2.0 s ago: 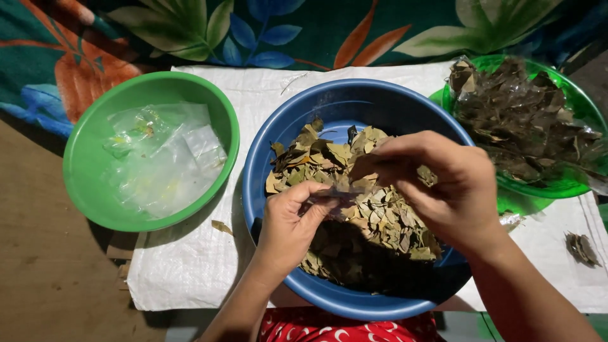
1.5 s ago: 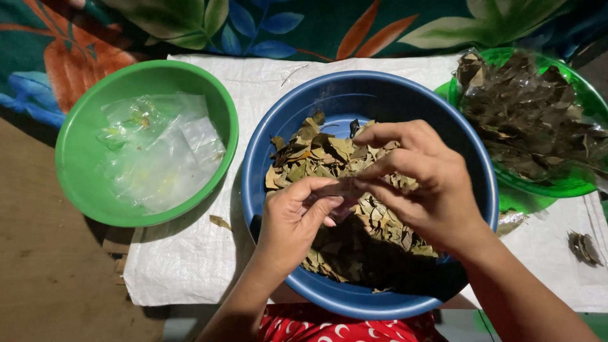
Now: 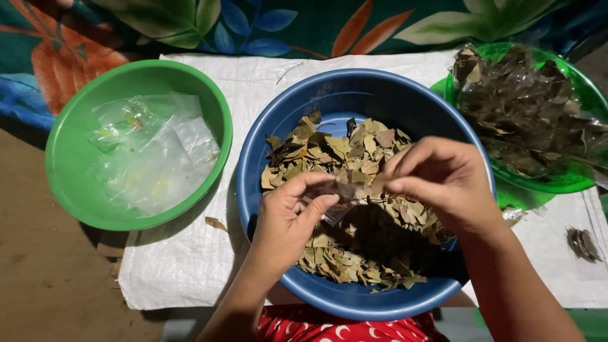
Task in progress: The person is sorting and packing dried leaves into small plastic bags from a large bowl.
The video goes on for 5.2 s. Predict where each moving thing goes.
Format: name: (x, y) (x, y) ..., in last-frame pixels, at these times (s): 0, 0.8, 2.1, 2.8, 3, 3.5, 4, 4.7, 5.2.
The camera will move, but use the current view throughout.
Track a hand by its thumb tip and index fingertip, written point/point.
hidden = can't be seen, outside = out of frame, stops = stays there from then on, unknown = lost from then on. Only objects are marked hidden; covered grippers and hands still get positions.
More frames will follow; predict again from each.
small clear plastic bag of dried leaves: (336, 195) (340, 197) (338, 206) (331, 189) (329, 181) (337, 184) (340, 179) (336, 191) (345, 201)
left hand: (334, 193)/(338, 179) (338, 201)/(342, 185) (340, 203)/(341, 192) (335, 195)/(341, 186) (329, 188)/(344, 193) (327, 194)/(343, 203) (332, 190)/(347, 204) (328, 201)/(340, 193) (344, 208)/(351, 204)
right hand: (388, 188)/(396, 179) (361, 196)/(360, 191) (353, 214)/(344, 197) (368, 178)/(359, 175) (381, 213)/(373, 188) (384, 225)/(355, 207) (359, 214)/(353, 192) (377, 199)/(368, 193) (394, 179)/(380, 166)

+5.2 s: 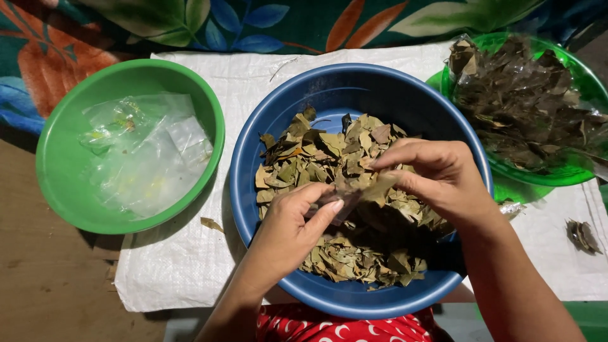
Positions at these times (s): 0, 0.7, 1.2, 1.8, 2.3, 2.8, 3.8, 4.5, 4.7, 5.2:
small clear plastic bag of dried leaves: (340, 199) (339, 202) (343, 202) (344, 197) (348, 197) (346, 198) (348, 207) (335, 188) (335, 184) (333, 181)
pinch of dried leaves: (379, 187) (363, 191) (379, 175) hidden hidden hidden hidden hidden hidden hidden
left hand: (339, 207)/(346, 202) (341, 210)/(349, 195) (337, 209)/(336, 208) (341, 204)/(338, 196) (343, 207)/(344, 193) (343, 210)/(344, 188) (350, 218)/(350, 196) (327, 200)/(328, 184) (328, 200)/(325, 180) (318, 191)/(326, 183)
right hand: (389, 176)/(374, 163) (372, 190)/(378, 187) (391, 172)/(401, 170) (366, 191)/(372, 193) (371, 183)/(364, 187) (369, 190)/(370, 186) (351, 206)/(365, 205) (378, 194)/(382, 192) (367, 200)/(377, 199) (367, 183)/(360, 174)

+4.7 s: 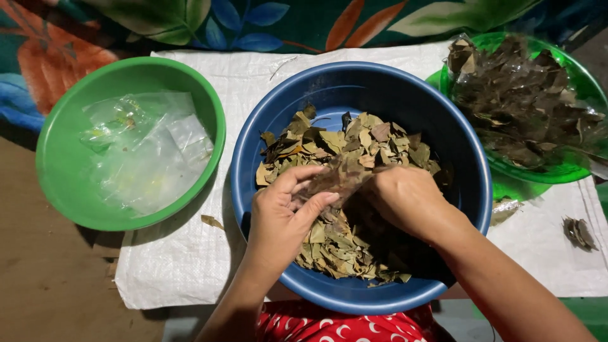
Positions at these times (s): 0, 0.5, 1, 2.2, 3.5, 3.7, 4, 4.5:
small clear plastic bag of dried leaves: (336, 180) (334, 177) (338, 176) (341, 191) (340, 199) (341, 200) (340, 202) (341, 207)
left hand: (329, 195)/(326, 175) (319, 187)/(326, 178) (331, 193)/(335, 183) (334, 199)/(342, 188) (334, 203)/(339, 186) (336, 205)/(341, 185) (337, 206)/(343, 183) (341, 212)/(349, 189)
right hand: (366, 197)/(377, 196) (368, 179)/(360, 170) (386, 153)/(391, 146) (398, 140)/(396, 138) (402, 157)/(403, 154) (421, 163)/(405, 158) (412, 182)/(393, 175) (352, 202)/(350, 169)

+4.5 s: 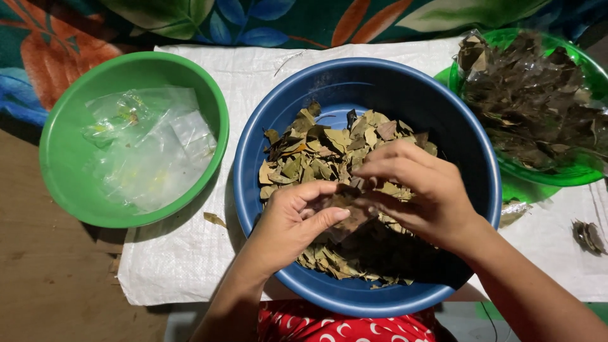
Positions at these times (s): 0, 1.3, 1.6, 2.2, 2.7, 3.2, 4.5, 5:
small clear plastic bag of dried leaves: (347, 209) (380, 177) (599, 134) (594, 207) (527, 153) hidden hidden hidden
left hand: (347, 214)/(355, 191) (352, 216)/(351, 184) (346, 212)/(348, 188) (345, 213)/(346, 189) (343, 210)/(347, 189) (321, 187)/(321, 169) (163, 169)/(150, 141) (119, 142)/(98, 143)
right hand: (358, 204)/(356, 171) (442, 218)/(410, 183) outside/(601, 152) (581, 210)/(581, 205) (535, 162)/(527, 161) (519, 200)/(493, 172) (387, 238)/(381, 212) (376, 227)/(379, 205)

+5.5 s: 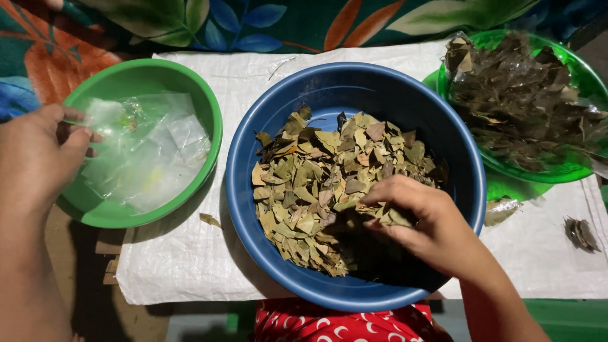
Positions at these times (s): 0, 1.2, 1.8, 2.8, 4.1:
small empty clear plastic bag: (103, 117) (323, 164) (356, 188) (347, 172) (345, 180)
small bunch of dried leaves: (380, 213) (398, 172) (378, 182) (375, 159) (361, 169)
left hand: (82, 129)/(87, 118) (315, 162)/(304, 130) (353, 211)/(346, 143) (335, 179)/(335, 177) (328, 179)/(331, 174)
right hand: (374, 224)/(362, 206) (396, 179)/(403, 159) (372, 175)/(376, 172) (379, 161)/(384, 152) (377, 170)/(380, 165)

